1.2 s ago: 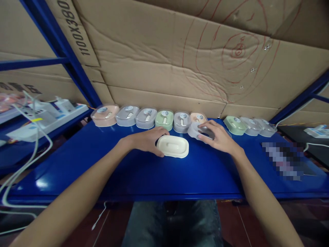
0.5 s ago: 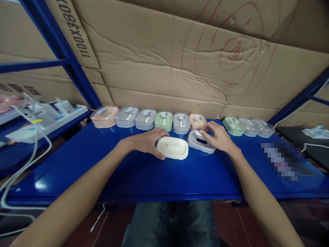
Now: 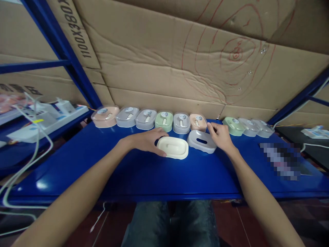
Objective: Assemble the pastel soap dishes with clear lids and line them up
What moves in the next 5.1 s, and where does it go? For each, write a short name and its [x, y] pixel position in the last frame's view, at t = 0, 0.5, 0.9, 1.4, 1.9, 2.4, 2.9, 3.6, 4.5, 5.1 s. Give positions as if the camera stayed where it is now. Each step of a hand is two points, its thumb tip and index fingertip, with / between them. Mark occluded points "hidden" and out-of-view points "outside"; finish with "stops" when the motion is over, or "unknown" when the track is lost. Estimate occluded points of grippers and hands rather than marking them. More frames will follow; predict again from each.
cream oval soap dish tray: [173, 148] [173, 148] [173, 147] [173, 147] [173, 147] [179, 151] hidden hidden hidden hidden
lavender-gray slotted soap dish shell: [202, 141] [202, 141] [201, 141] [200, 140] [200, 135] [189, 142] [186, 145] [184, 147] stops
left hand: [166, 157]/[170, 140] [164, 160]/[170, 142] [164, 159]/[171, 142] [165, 159]/[170, 142] [165, 159]/[170, 142] [182, 161]/[180, 143] [183, 164]/[184, 132] [183, 163]/[185, 134] [181, 163]/[183, 139] [181, 162]/[184, 140]
right hand: [207, 123]/[214, 134] [204, 126]/[213, 136] [195, 142]/[199, 133] [196, 149]/[196, 136] [197, 145]/[198, 134] [187, 153]/[185, 139] [183, 158]/[181, 143] [182, 159]/[181, 146] [206, 129]/[207, 129] [215, 131]/[220, 124]

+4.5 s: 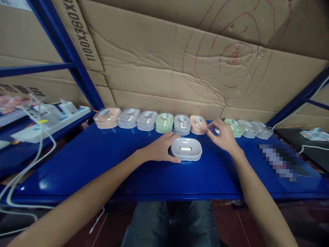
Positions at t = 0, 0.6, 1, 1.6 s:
clear oval lid with sticker: [216, 130] [218, 128] [190, 139] [184, 145]
right hand: [206, 130]/[207, 130] [215, 133]/[220, 126] [192, 150]/[186, 132] [190, 157]/[179, 140]

